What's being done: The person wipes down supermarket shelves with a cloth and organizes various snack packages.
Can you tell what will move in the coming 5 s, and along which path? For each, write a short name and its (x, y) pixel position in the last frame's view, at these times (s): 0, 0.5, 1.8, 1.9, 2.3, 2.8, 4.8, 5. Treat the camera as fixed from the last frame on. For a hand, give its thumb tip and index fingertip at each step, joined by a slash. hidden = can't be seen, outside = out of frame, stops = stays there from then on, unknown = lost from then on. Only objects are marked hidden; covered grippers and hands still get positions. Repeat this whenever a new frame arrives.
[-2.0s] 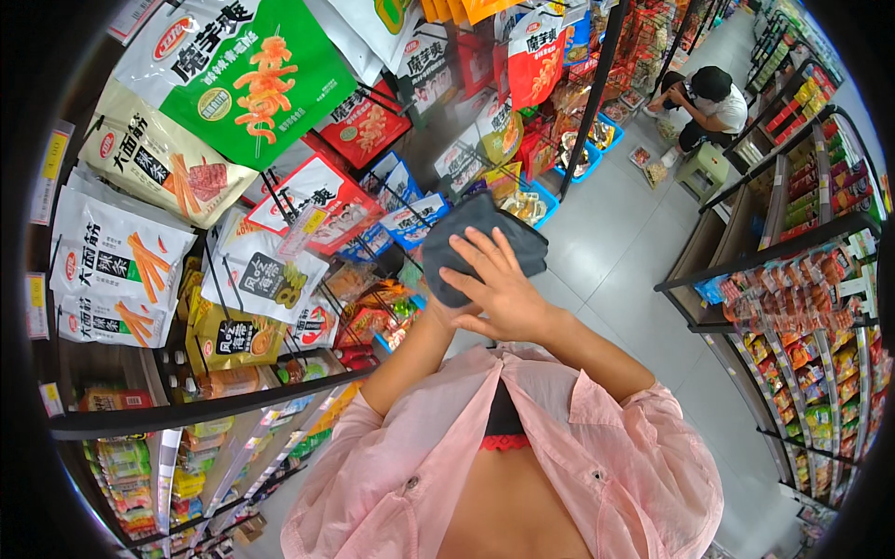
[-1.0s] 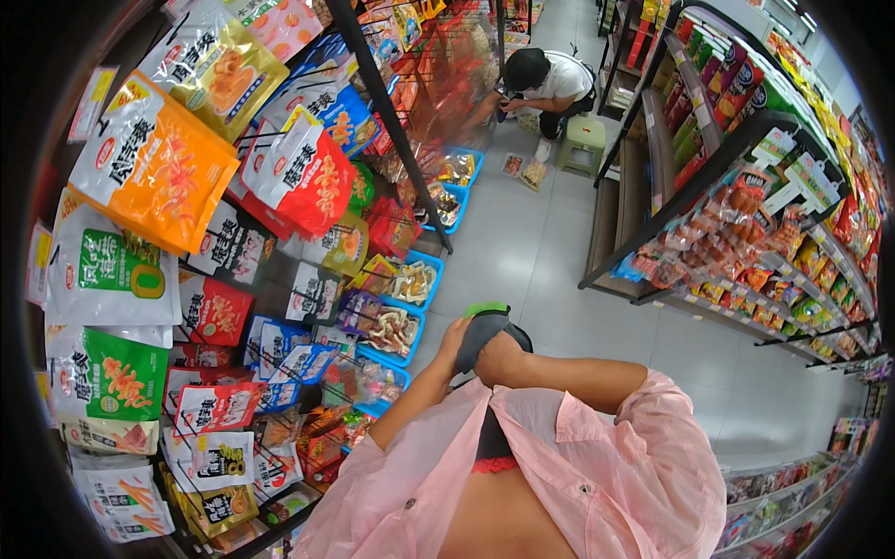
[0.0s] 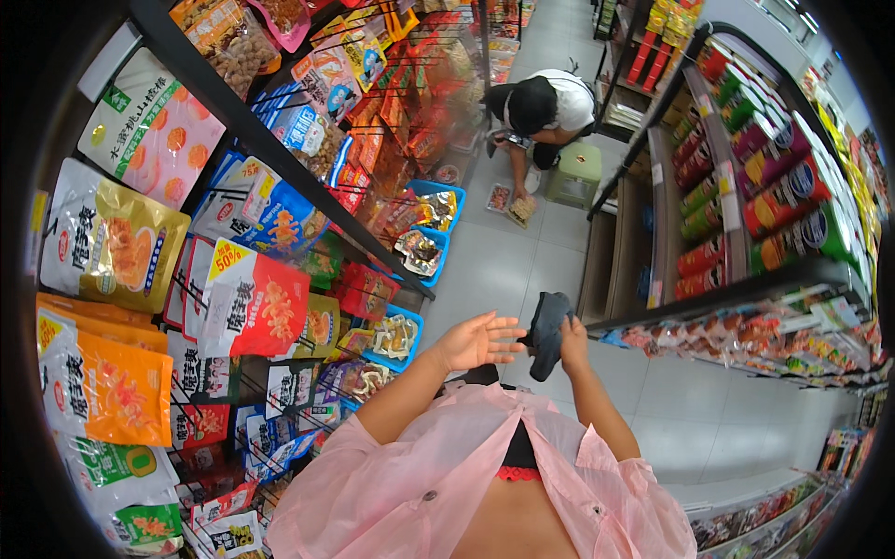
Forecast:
gray and green cleaning cloth: (548, 333) (509, 298) (498, 189) (490, 169) (430, 92) (431, 106) (439, 138) (484, 168)
left hand: (492, 310)/(517, 321) (482, 273)/(499, 270) (451, 224)/(450, 223) (450, 225)/(450, 224) (440, 221)/(436, 222) (446, 181)/(440, 187) (469, 205)/(458, 210) (460, 188)/(451, 193)
right hand: (563, 317)/(555, 315) (507, 276)/(497, 281) (499, 161)/(486, 171) (488, 144)/(477, 155) (413, 81)/(423, 90) (414, 102)/(415, 112) (445, 132)/(436, 128) (480, 164)/(481, 163)

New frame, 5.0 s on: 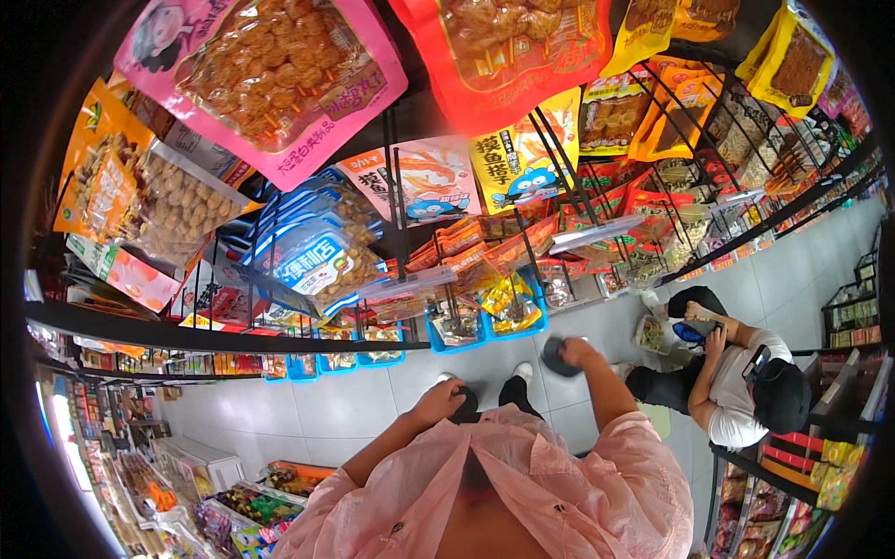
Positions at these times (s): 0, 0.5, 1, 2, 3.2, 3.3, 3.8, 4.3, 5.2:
gray and green cleaning cloth: (558, 356) (560, 382) (438, 383) (351, 382) (255, 465) (257, 457) (242, 446) (237, 422) (225, 429)
left hand: (463, 398)/(461, 384) (471, 395)/(471, 377) (423, 364)/(439, 360) (335, 372)/(360, 378) (243, 470)/(249, 459) (246, 459)/(258, 449) (235, 439)/(244, 436) (219, 418)/(233, 416) (215, 428)/(224, 430)
right hand: (558, 352)/(565, 347) (561, 384)/(566, 378) (431, 372)/(432, 366) (352, 411)/(337, 391) (280, 443)/(272, 439) (290, 443)/(285, 438) (249, 451)/(246, 450) (237, 414)/(237, 412) (228, 417)/(227, 418)

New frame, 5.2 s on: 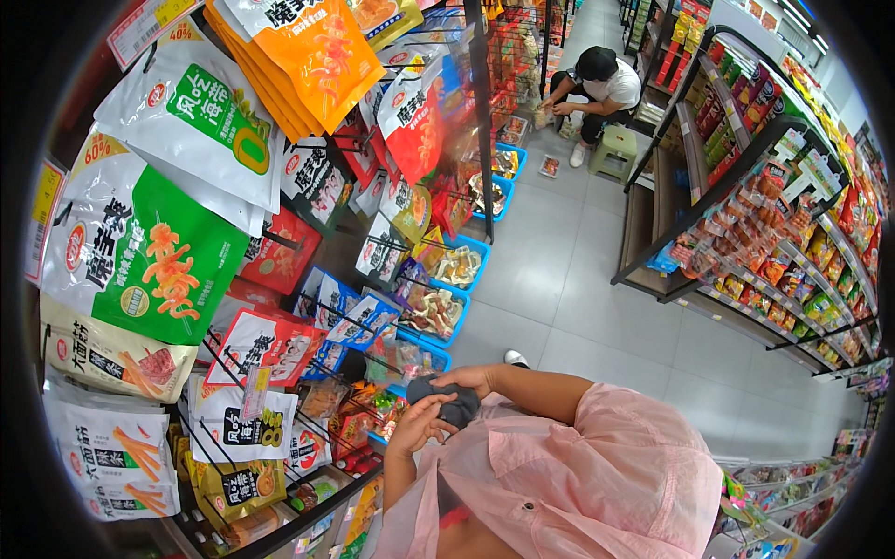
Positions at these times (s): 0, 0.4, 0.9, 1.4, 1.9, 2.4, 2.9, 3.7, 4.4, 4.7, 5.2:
gray and green cleaning cloth: (445, 400) (459, 378) (502, 337) (477, 345) (465, 328) (405, 376) (342, 369) (410, 359) (413, 360) (456, 352) (404, 470)
left hand: (434, 406)/(446, 397) (429, 392)/(434, 380) (447, 411)/(436, 404) (447, 425)/(432, 419) (446, 417)/(433, 413) (441, 443)/(429, 439) (451, 482)/(440, 480) (451, 488)/(439, 486) (480, 508)/(471, 509) (465, 496)/(453, 494) (426, 462)/(428, 453)
right hand: (431, 379)/(427, 397) (438, 357)/(437, 377) (494, 313)/(488, 328) (454, 322)/(458, 332) (463, 266)/(448, 290) (392, 337)/(383, 361) (337, 347)/(335, 359) (400, 360)/(399, 350) (402, 354)/(410, 346) (448, 350)/(448, 345) (406, 470)/(411, 465)

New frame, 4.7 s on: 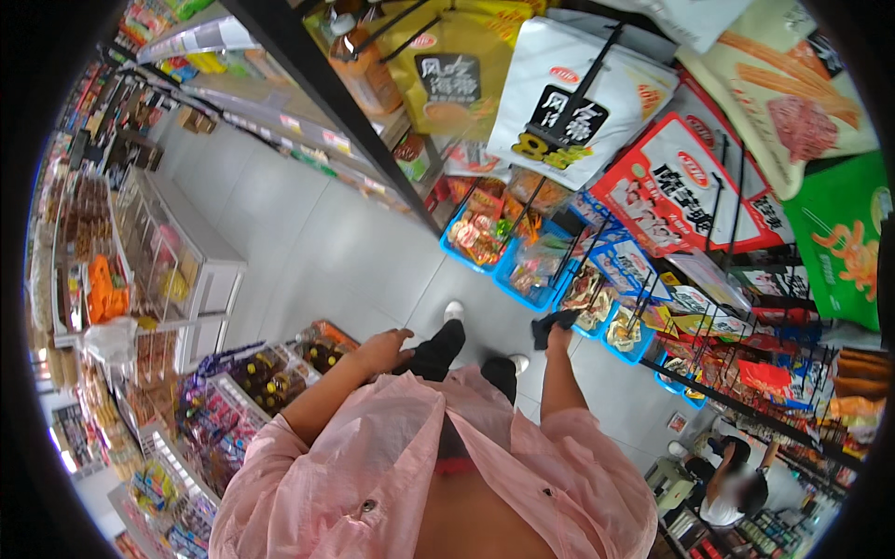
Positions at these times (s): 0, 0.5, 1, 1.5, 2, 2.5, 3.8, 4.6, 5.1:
gray and green cleaning cloth: (551, 327) (460, 308) (527, 327) (704, 269) hidden (824, 130) hidden hidden hidden
left hand: (410, 355)/(410, 336) (473, 341)/(480, 337) (502, 306)/(521, 275) (465, 233)/(492, 181) (486, 283)/(509, 254) (493, 290)/(514, 262) (324, 434)/(320, 443) (359, 218)/(374, 194) (358, 188)/(375, 175)
right hand: (555, 320)/(559, 319) (467, 320)/(463, 311) (521, 312)/(532, 295) (771, 315)/(792, 200) unknown

